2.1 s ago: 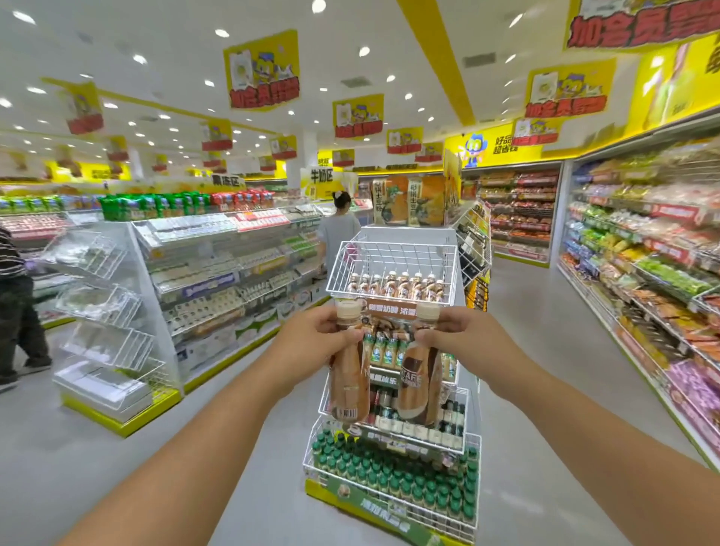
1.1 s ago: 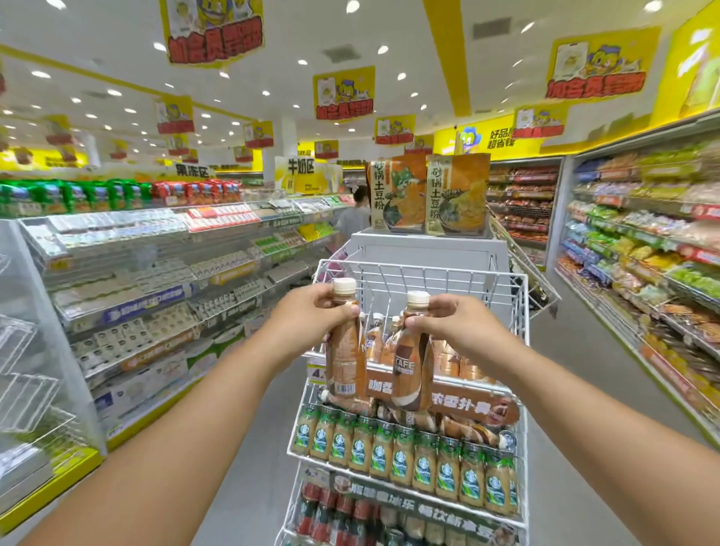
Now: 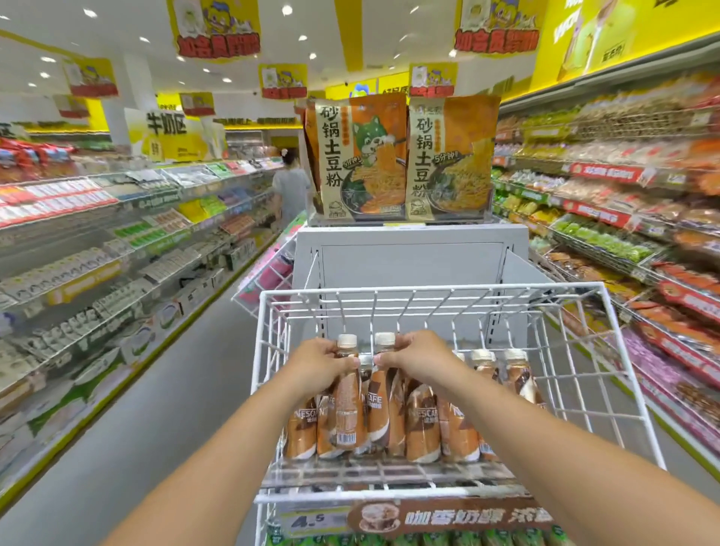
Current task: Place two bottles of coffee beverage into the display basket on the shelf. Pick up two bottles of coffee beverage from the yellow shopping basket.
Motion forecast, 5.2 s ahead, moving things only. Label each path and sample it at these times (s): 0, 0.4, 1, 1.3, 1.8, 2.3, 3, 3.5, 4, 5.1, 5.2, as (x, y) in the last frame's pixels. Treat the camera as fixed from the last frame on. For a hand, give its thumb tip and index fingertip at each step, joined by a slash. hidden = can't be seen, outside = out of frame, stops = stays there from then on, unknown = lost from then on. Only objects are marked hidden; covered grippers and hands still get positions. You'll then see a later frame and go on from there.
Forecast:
brown Nescafe coffee bottle: (349, 394) (347, 406) (346, 415) (345, 418) hidden hidden hidden hidden hidden hidden hidden
brown Nescafe coffee bottle: (385, 396) (381, 410) (381, 415) (378, 416) hidden hidden hidden hidden hidden hidden hidden
left hand: (358, 359)/(351, 351) (360, 368)/(342, 355) (357, 369)/(336, 342) (361, 364)/(347, 328) (433, 431)/(426, 361) unknown
right hand: (370, 362)/(384, 356) (364, 378)/(387, 376) (372, 365)/(388, 365) (380, 371)/(391, 350) (454, 456)/(477, 390) unknown

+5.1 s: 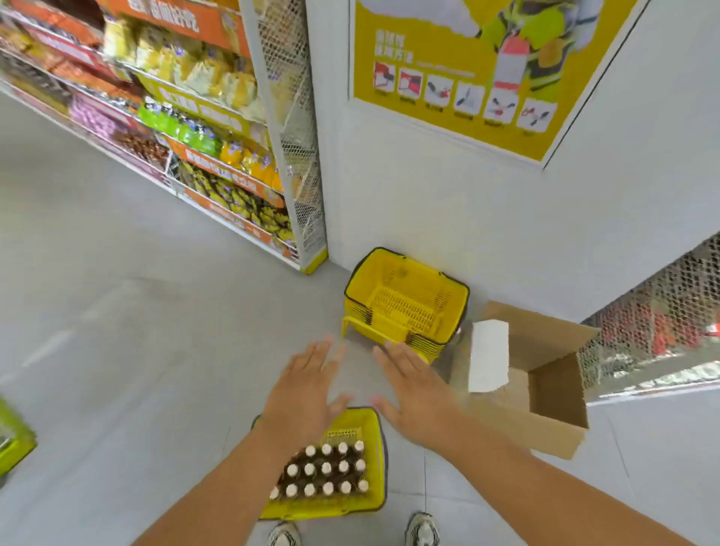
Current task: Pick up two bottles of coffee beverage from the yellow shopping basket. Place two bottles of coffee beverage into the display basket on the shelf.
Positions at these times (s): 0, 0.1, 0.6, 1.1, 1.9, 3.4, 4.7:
brown Nescafe coffee bottle: (343, 451) (343, 451) (343, 451) (343, 451) (342, 450) (243, 310) hidden
brown Nescafe coffee bottle: (359, 450) (359, 450) (359, 450) (359, 450) (355, 448) (343, 294) hidden
left hand: (351, 395)/(340, 354) (355, 400)/(341, 367) (346, 440)/(338, 416) (347, 451)/(341, 426) (346, 453)/(347, 439) (252, 294)/(240, 272) unknown
right hand: (371, 399)/(379, 358) (372, 402)/(378, 368) (360, 436)/(362, 413) (352, 450)/(349, 424) (360, 448)/(358, 444) (343, 278)/(342, 248) unknown

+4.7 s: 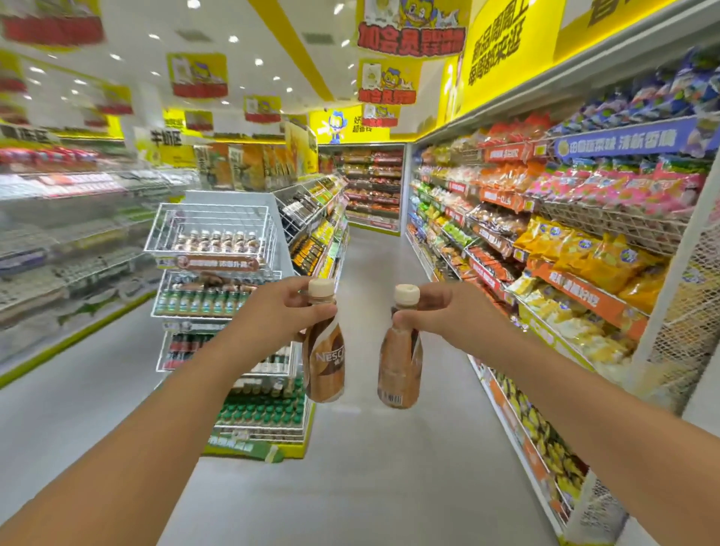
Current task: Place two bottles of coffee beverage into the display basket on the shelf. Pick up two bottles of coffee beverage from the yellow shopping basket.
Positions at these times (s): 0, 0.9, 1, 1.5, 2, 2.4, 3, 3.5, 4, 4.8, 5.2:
brown Nescafe coffee bottle: (323, 343) (100, 264) (108, 262) (150, 226) (158, 220) (165, 226) (176, 243) (177, 249) (177, 249) (176, 247) hidden
brown Nescafe coffee bottle: (401, 349) (175, 266) (182, 264) (206, 229) (207, 220) (221, 226) (248, 238) (255, 245) stops
left hand: (328, 307)/(325, 286) (113, 239)/(114, 230) (118, 237)/(120, 227) (156, 212)/(156, 206) (164, 206)/(164, 203) (173, 213)/(174, 211) (183, 229)/(178, 227) (184, 236)/(178, 238) (184, 235)/(178, 237) (184, 234)/(184, 227) (188, 237)/(191, 226)
right hand: (386, 318)/(387, 306) (180, 249)/(183, 243) (184, 245)/(188, 240) (206, 219)/(210, 217) (211, 212)/(212, 212) (227, 218)/(227, 218) (248, 231)/(255, 233) (257, 237)/(260, 237) (261, 236)/(262, 241) (240, 235)/(252, 229) (232, 239)/(246, 230)

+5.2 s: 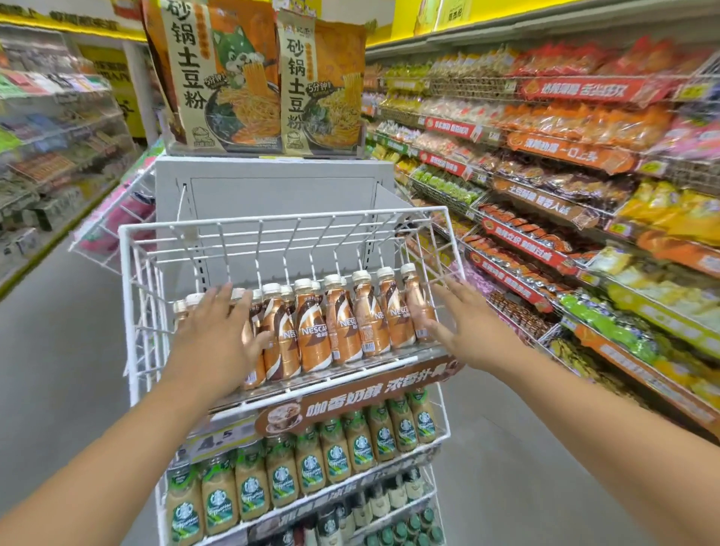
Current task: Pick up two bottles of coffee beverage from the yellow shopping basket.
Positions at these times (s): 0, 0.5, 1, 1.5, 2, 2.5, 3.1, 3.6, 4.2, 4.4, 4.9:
left hand: (273, 329)/(251, 286) (536, 426)/(509, 354) outside outside outside outside outside outside outside outside outside
right hand: (431, 320)/(441, 282) outside outside unknown

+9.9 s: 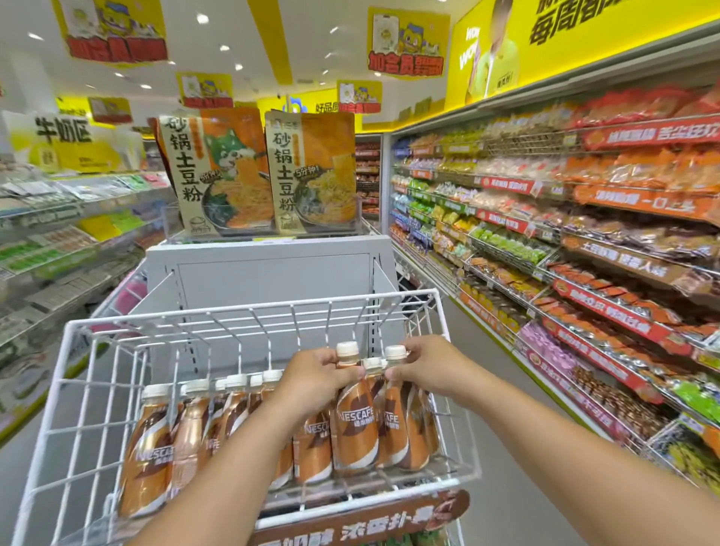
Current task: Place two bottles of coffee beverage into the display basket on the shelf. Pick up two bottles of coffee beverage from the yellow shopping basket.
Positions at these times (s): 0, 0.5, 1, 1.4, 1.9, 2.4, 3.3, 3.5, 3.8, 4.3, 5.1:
brown Nescafe coffee bottle: (353, 410) (370, 422) (370, 421) (366, 420) (366, 420) (366, 420) hidden hidden hidden hidden hidden
left hand: (367, 371)/(357, 367) (383, 378)/(352, 361) (365, 377)/(347, 348) (339, 422)/(325, 361) outside/(356, 455) unknown
right hand: (385, 377)/(390, 371) (391, 374)/(404, 352) (387, 371)/(401, 346) (378, 421)/(399, 369) outside/(481, 460) unknown

